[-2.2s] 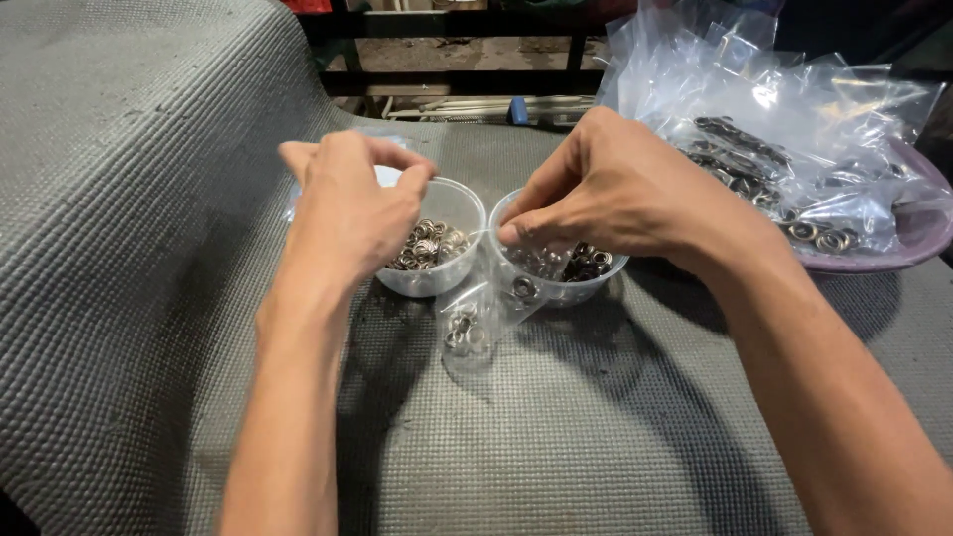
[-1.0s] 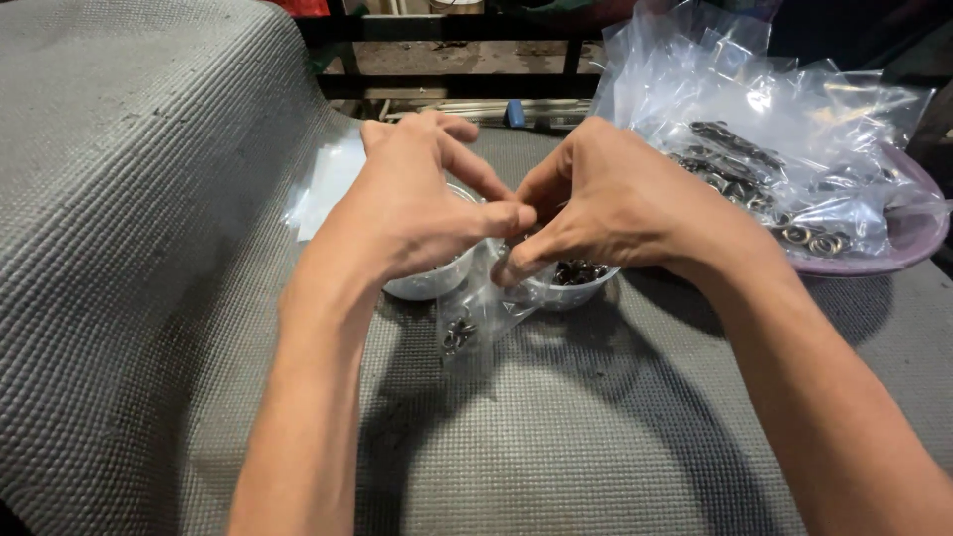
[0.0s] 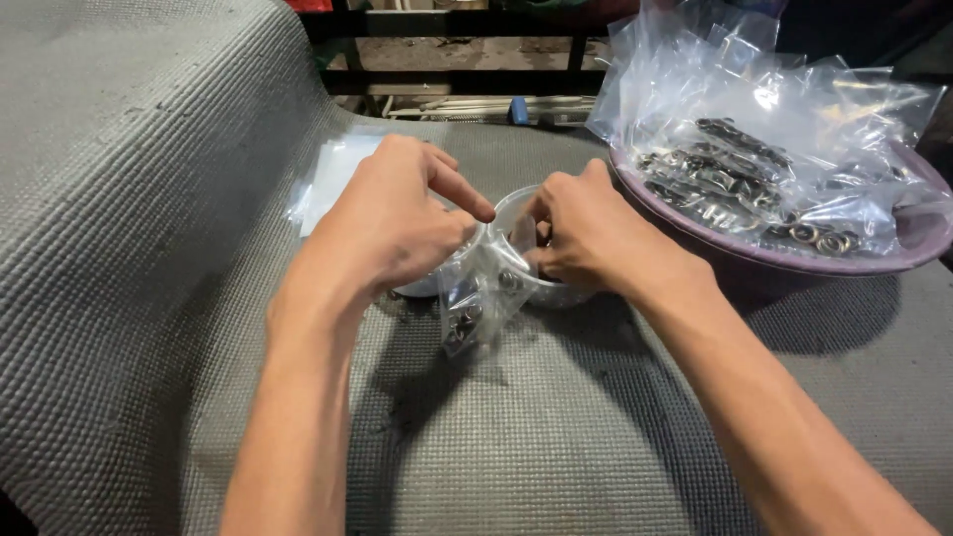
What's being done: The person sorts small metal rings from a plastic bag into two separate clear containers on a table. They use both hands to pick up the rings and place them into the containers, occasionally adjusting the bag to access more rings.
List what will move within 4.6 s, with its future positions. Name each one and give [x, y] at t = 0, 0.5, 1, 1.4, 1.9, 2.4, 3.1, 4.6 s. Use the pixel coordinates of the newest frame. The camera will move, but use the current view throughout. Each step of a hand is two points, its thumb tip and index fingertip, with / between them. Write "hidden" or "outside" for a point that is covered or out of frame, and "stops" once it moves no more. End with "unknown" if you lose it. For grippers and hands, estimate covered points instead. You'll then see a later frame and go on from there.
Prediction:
left hand: [436, 231]/[498, 231] [437, 229]/[495, 228] [437, 230]/[491, 226] [443, 232]/[497, 231] [434, 230]/[499, 229] [469, 215]/[492, 213] [432, 261]/[418, 248] [459, 222]/[502, 231]
right hand: [519, 267]/[524, 260] [526, 261]/[531, 268] [505, 271]/[517, 264] [519, 238]/[517, 229] [535, 238]/[529, 215] [475, 211]/[491, 153] [509, 230]/[508, 199] [508, 183]/[505, 172]

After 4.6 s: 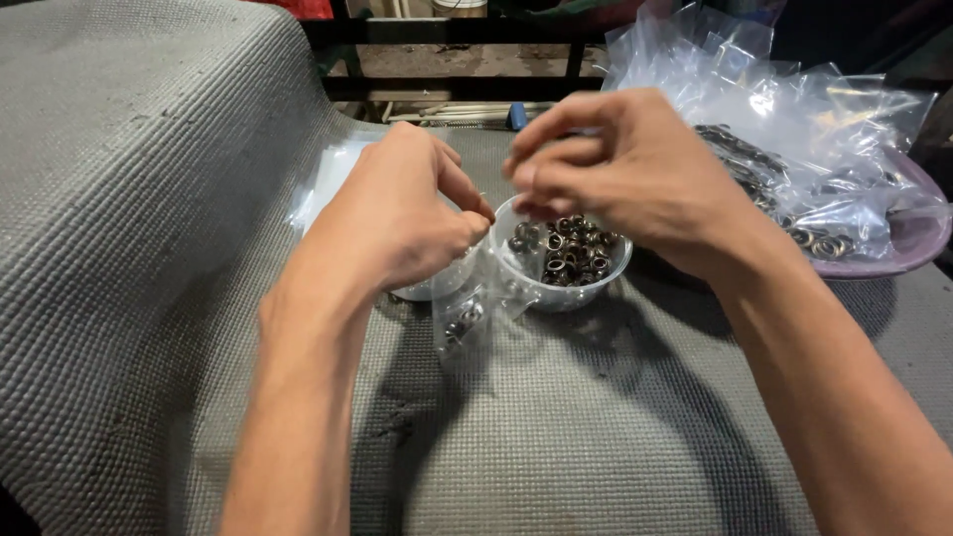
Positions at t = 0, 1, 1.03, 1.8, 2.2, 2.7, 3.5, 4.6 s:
left hand: [460, 226]/[502, 235] [469, 235]/[491, 240] [463, 234]/[491, 238] [470, 217]/[502, 215] [424, 266]/[413, 252] [434, 221]/[403, 227] [532, 225]/[513, 227] [472, 221]/[486, 225]
right hand: [508, 188]/[505, 177] [523, 262]/[528, 255] [523, 262]/[528, 251] [491, 246]/[500, 225] [510, 248]/[514, 225] [504, 260]/[507, 236] [511, 269]/[520, 209] [526, 280]/[533, 279]

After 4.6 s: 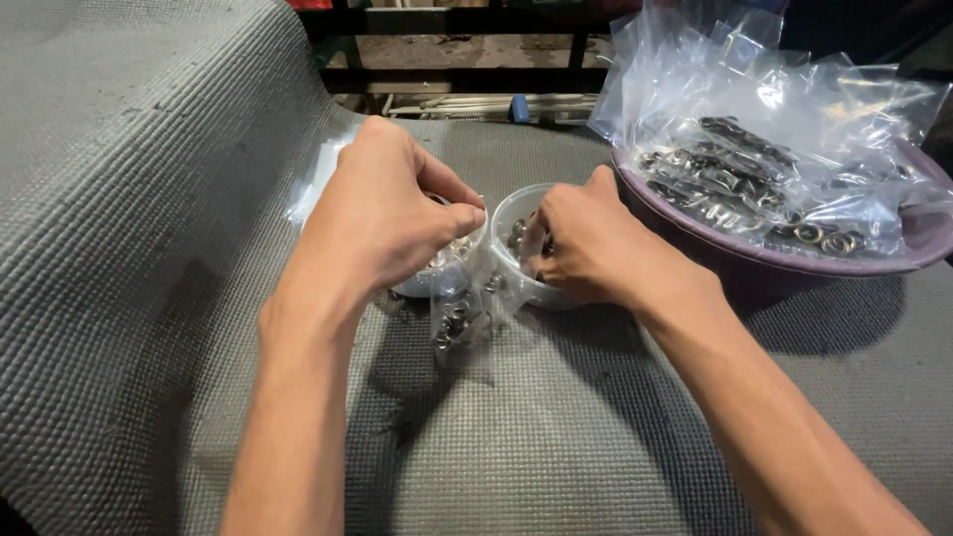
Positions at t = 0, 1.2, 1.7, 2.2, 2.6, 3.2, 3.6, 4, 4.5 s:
left hand: [473, 218]/[487, 222] [490, 212]/[495, 214] [420, 268]/[409, 232] [418, 252]/[422, 246] [428, 237]/[418, 248] [507, 194]/[497, 214] [494, 237]/[506, 241] [491, 231]/[491, 251] [442, 224]/[495, 234]
right hand: [528, 277]/[535, 276] [491, 247]/[498, 222] [516, 248]/[516, 227] [513, 248]/[516, 227] [512, 251]/[514, 229] [500, 268]/[505, 229] [514, 261]/[501, 230] [518, 236]/[500, 223] [529, 269]/[522, 262]

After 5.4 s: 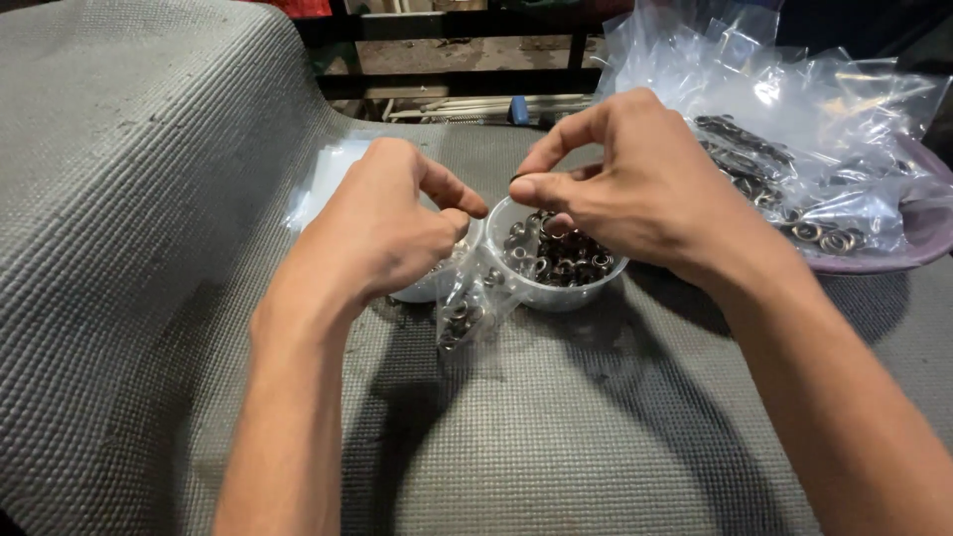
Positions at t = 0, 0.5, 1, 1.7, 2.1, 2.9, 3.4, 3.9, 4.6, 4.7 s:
left hand: [462, 227]/[494, 226] [471, 174]/[477, 189] [418, 269]/[412, 262] [439, 258]/[431, 243] [433, 201]/[407, 205] [537, 207]/[523, 215] [481, 248]/[501, 264] [443, 239]/[487, 242] [444, 235]/[497, 237] [442, 240]/[500, 237]
right hand: [504, 193]/[517, 202] [497, 259]/[500, 228] [500, 255]/[500, 238] [502, 258]/[500, 243] [500, 260]/[501, 246] [526, 266]/[499, 254] [546, 247]/[490, 240] [544, 246]/[535, 250] [539, 246]/[535, 251] [538, 243]/[540, 265]

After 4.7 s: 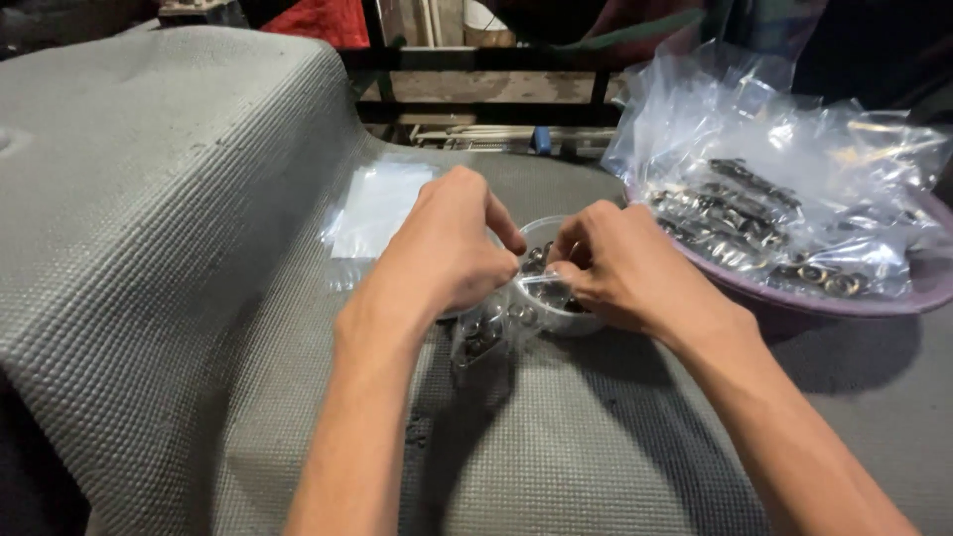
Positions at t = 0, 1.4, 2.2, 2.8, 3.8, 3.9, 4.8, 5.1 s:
small clear plastic bag of metal rings: [499, 316] [506, 312] [504, 312] [502, 312] [504, 314] [506, 311] [527, 283] [531, 267]
left hand: [468, 265]/[521, 264] [474, 194]/[466, 197] [442, 279]/[437, 273] [552, 192]/[542, 200] [496, 262]/[512, 278] [535, 233]/[525, 263] [524, 251]/[500, 159] [542, 223]/[523, 193]
right hand: [555, 271]/[556, 292] [524, 272]/[529, 276] [514, 284]/[520, 277] [527, 292]/[531, 278] [531, 284]/[525, 287] [535, 279]/[526, 277] [548, 211]/[545, 168] [564, 209]/[561, 217]

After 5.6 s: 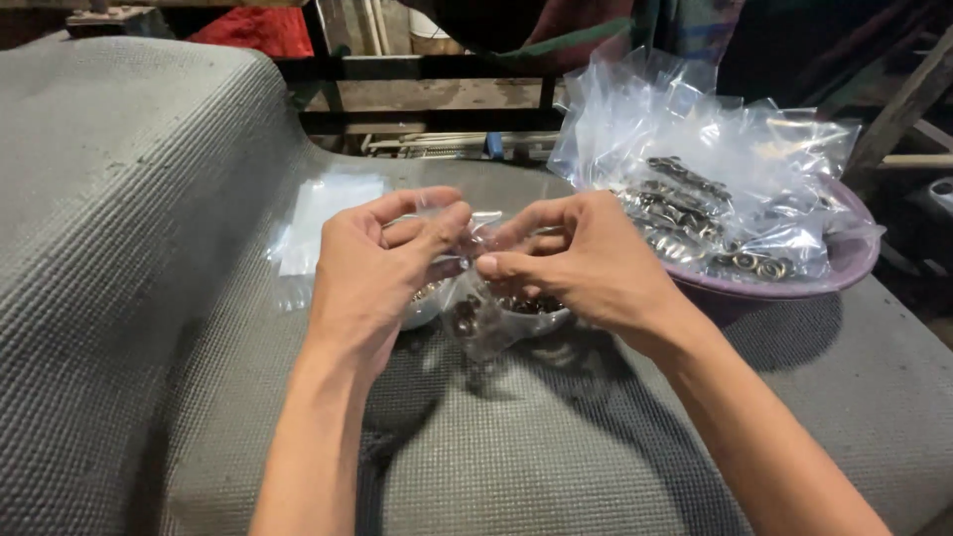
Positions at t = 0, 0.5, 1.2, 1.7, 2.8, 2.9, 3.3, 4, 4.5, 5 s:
small clear plastic bag of metal rings: [479, 286] [476, 238] [469, 267] [461, 269] [479, 287] [477, 288] [480, 299] [474, 316] [467, 326] [471, 326]
left hand: [472, 208]/[468, 201] [497, 239]/[467, 205] [474, 211]/[445, 226] [476, 211]/[472, 205] [451, 229]/[416, 229] [444, 230]/[426, 208] [435, 227]/[413, 219] [464, 251]/[438, 212] [486, 229]/[469, 225] [487, 239]/[470, 227]
right hand: [481, 266]/[484, 256] [490, 249]/[500, 247] [483, 264]/[516, 247] [462, 287]/[477, 297] [478, 274]/[478, 283] [481, 265]/[479, 283] [499, 272]/[493, 280] [484, 264]/[497, 257] [472, 273]/[480, 269] [484, 273]/[487, 268]

